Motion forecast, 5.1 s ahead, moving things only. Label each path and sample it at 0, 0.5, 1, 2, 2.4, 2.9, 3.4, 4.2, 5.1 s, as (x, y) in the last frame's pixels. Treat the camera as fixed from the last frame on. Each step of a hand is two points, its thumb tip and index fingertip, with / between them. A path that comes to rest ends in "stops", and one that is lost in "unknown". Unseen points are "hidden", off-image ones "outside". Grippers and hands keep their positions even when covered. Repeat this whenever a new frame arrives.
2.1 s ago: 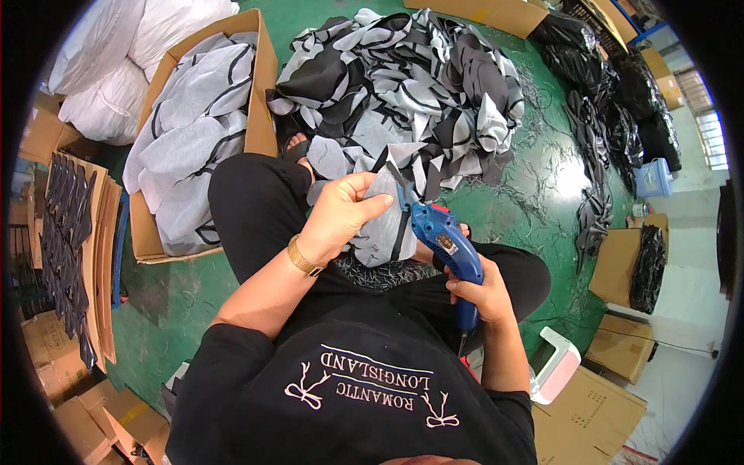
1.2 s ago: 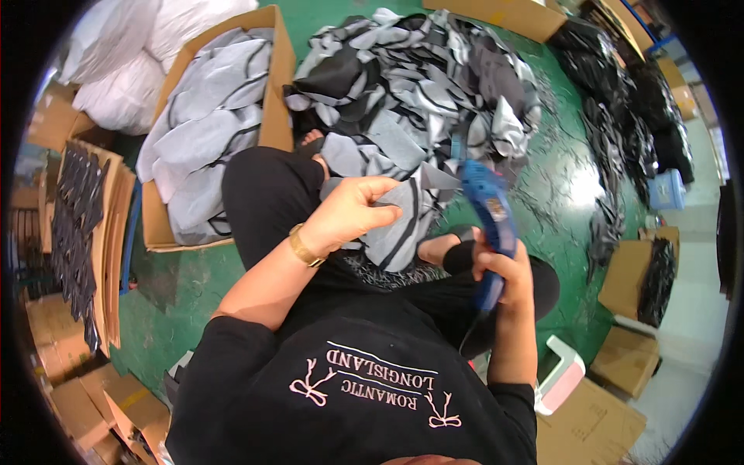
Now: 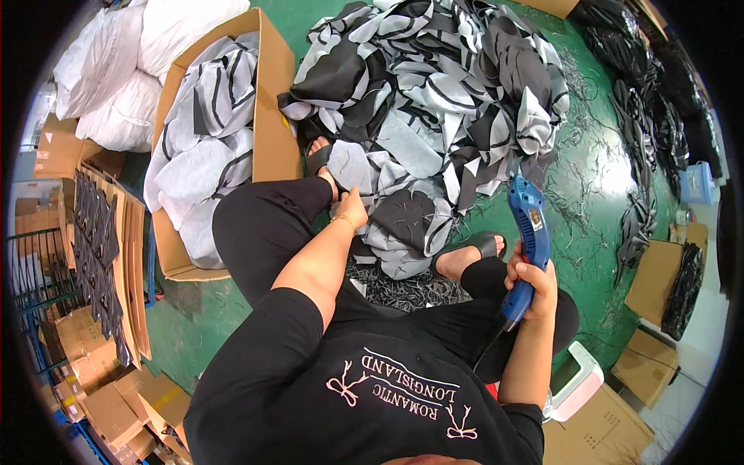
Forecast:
blue electric fabric scissors: (532, 236) (518, 229) (515, 231) (445, 243) (480, 266) (464, 298) (464, 296) (468, 294) (488, 259)
grey fabric piece with black trim: (351, 170) (449, 164) (463, 234) (389, 250) (369, 242) (348, 227) (352, 230) (364, 233) (401, 250)
left hand: (360, 209)/(353, 191) (429, 218)/(432, 207) (431, 292)/(429, 267) (405, 266)/(419, 247) (391, 231)/(396, 218) (387, 224)/(393, 217) (388, 226)/(395, 229) (396, 237)/(403, 228) (405, 274)/(417, 254)
right hand: (521, 264)/(515, 246) (514, 247)/(500, 229) (495, 256)/(491, 226) (428, 289)/(442, 254) (464, 310)/(471, 281) (451, 335)/(457, 305) (453, 336)/(460, 308) (455, 335)/(461, 307) (462, 305)/(474, 275)

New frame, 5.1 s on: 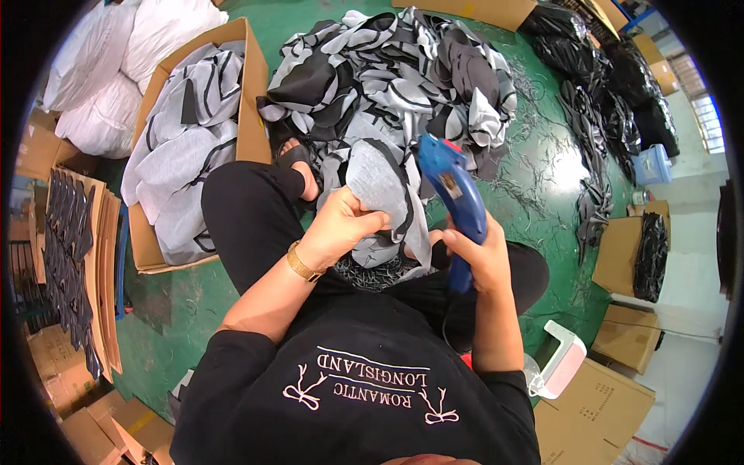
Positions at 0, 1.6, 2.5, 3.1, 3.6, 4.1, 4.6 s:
blue electric fabric scissors: (458, 198) (451, 248) (435, 177) (460, 247) (450, 254) (459, 242) (450, 254)
grey fabric piece with black trim: (385, 193) (363, 179) (397, 216) (380, 208) (379, 223) (381, 204) (382, 204)
left hand: (388, 219)/(397, 202) (379, 188)/(381, 175) (410, 235)/(415, 205) (379, 173)/(394, 153) (394, 186)/(408, 164) (386, 178)/(396, 163) (392, 187)/(395, 157)
right hand: (442, 238)/(448, 218) (450, 286)/(447, 265) (416, 219)/(433, 193) (463, 285)/(454, 271) (454, 292)/(442, 277) (463, 281)/(449, 267) (458, 292)/(443, 276)

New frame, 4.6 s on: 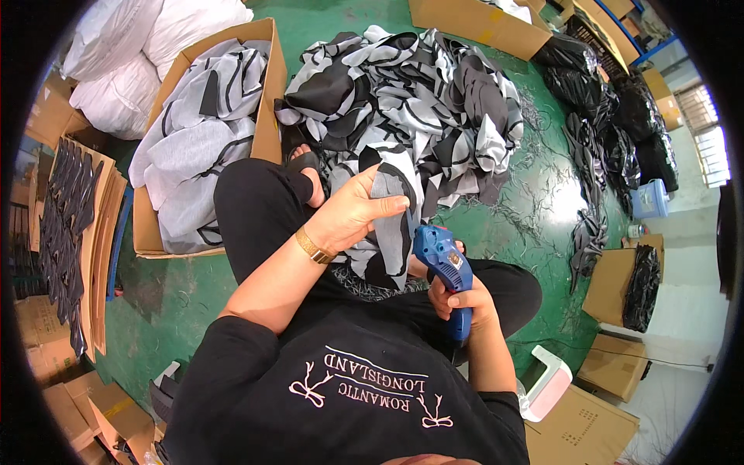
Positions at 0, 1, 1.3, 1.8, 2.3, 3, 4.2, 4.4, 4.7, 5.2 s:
blue electric fabric scissors: (451, 269) (454, 264) (452, 258) (454, 257) (452, 259) (454, 257) (435, 211) (438, 214) (453, 224) (453, 257)
grey fabric piece with black trim: (394, 215) (390, 209) (386, 206) (382, 204) (375, 211) (379, 213) (401, 242) (395, 231) (385, 197) (383, 188)
left hand: (405, 199)/(410, 172) (390, 181)/(399, 180) (390, 188)/(396, 178) (395, 204)/(398, 190) (376, 222)/(374, 213) (384, 226)/(395, 214) (399, 202)/(415, 214) (385, 185)/(403, 190) (380, 179)/(394, 184) (394, 188)/(398, 175)
right hand: (456, 306)/(442, 289) (446, 299)/(449, 272) (445, 295)/(446, 276) (448, 293)/(447, 276) (451, 296)/(444, 277) (452, 292)/(448, 274) (424, 252)/(434, 226) (427, 255)/(436, 229) (443, 259)/(448, 243) (445, 293)/(444, 276)

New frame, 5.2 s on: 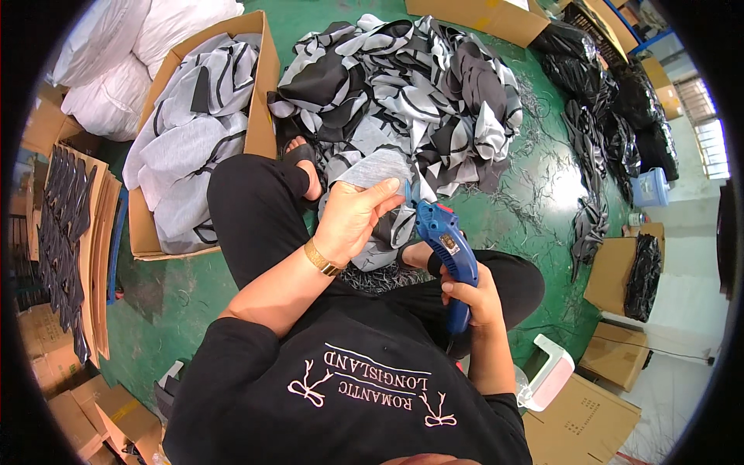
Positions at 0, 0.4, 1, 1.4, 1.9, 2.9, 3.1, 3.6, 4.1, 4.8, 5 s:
blue electric fabric scissors: (453, 250) (459, 244) (463, 233) (445, 189) (467, 254) (454, 260) (461, 249) (460, 272) (457, 272) (446, 197) (451, 209)
grey fabric piece with black trim: (380, 180) (382, 180) (389, 197) (402, 200) (397, 200) (401, 201) (408, 206) (401, 209) (404, 211) (408, 229) (398, 230)
left hand: (392, 181)/(395, 167) (394, 185)/(399, 169) (392, 209)/(409, 195) (415, 226)/(427, 214) (399, 192)/(410, 183) (410, 213)/(418, 200) (415, 220)/(423, 206) (406, 207)/(416, 192) (409, 217)/(422, 199) (419, 226)/(430, 218) (406, 209)/(415, 205)
right hand: (446, 287)/(444, 269) (452, 284)/(449, 267) (459, 273)/(455, 255) (425, 229)/(440, 209) (470, 288)/(456, 275) (456, 296)/(440, 277) (462, 281)/(449, 268) (465, 307)/(452, 292) (458, 309)/(446, 293) (430, 239)/(441, 222) (439, 246)/(441, 226)

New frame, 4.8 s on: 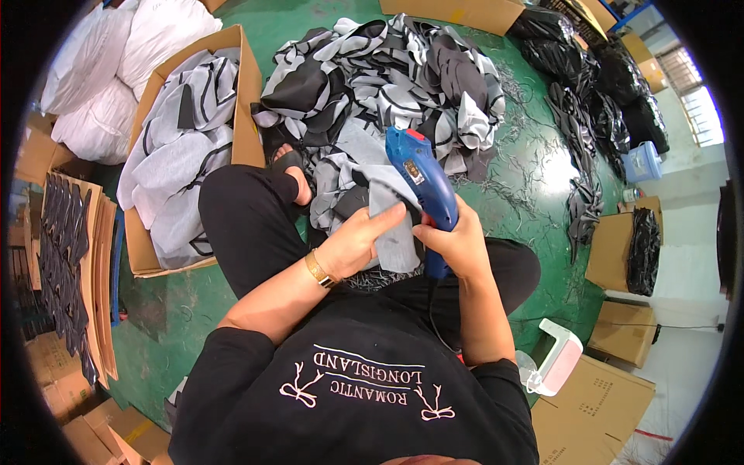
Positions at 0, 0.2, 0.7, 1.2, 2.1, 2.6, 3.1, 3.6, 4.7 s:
blue electric fabric scissors: (428, 186) (434, 197) (449, 259) (443, 251) (434, 246) (436, 245) (438, 242) (442, 246) (446, 238)
grey fabric piece with black trim: (393, 221) (383, 223) (370, 190) (374, 196) (366, 184) (359, 186) (360, 196) (367, 216) (358, 212)
left hand: (403, 217)/(414, 208) (389, 202)/(398, 198) (379, 199)/(384, 182) (385, 209)/(389, 189) (370, 190)/(373, 184) (371, 193)/(375, 184) (371, 201)/(377, 189) (368, 222)/(381, 204) (355, 201)/(362, 187)
right hand: (415, 228)/(426, 211) (424, 235)/(426, 215) (453, 291)/(444, 282) (448, 284)/(435, 272) (432, 280)/(434, 262) (434, 278)/(434, 261) (438, 275)/(435, 258) (443, 282)/(435, 266) (442, 273)/(438, 258)

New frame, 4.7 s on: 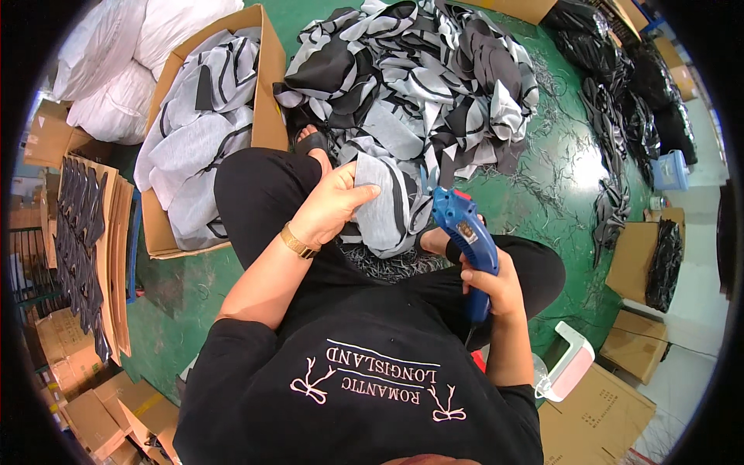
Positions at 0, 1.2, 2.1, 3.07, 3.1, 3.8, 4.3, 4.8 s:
blue electric fabric scissors: (474, 237) (466, 251) (467, 251) (499, 214) (502, 212) (529, 184) (531, 187) (520, 182)
grey fabric piece with black trim: (384, 203) (398, 205) (398, 216) (396, 190) (393, 185) (185, 149) stops
left hand: (380, 191)/(390, 176) (389, 225)/(407, 185) (396, 192)/(410, 194) (365, 171)/(370, 174) (348, 159)/(355, 162) (264, 117)/(263, 109) (374, 173)/(373, 174) (388, 200)/(372, 193)
right hand: (467, 275)/(464, 258) (460, 289)/(461, 263) (461, 289)/(460, 266) (485, 252)/(479, 237) (491, 250)/(485, 233) (521, 209)/(512, 197) (525, 210)/(516, 202) (515, 205)/(506, 198)

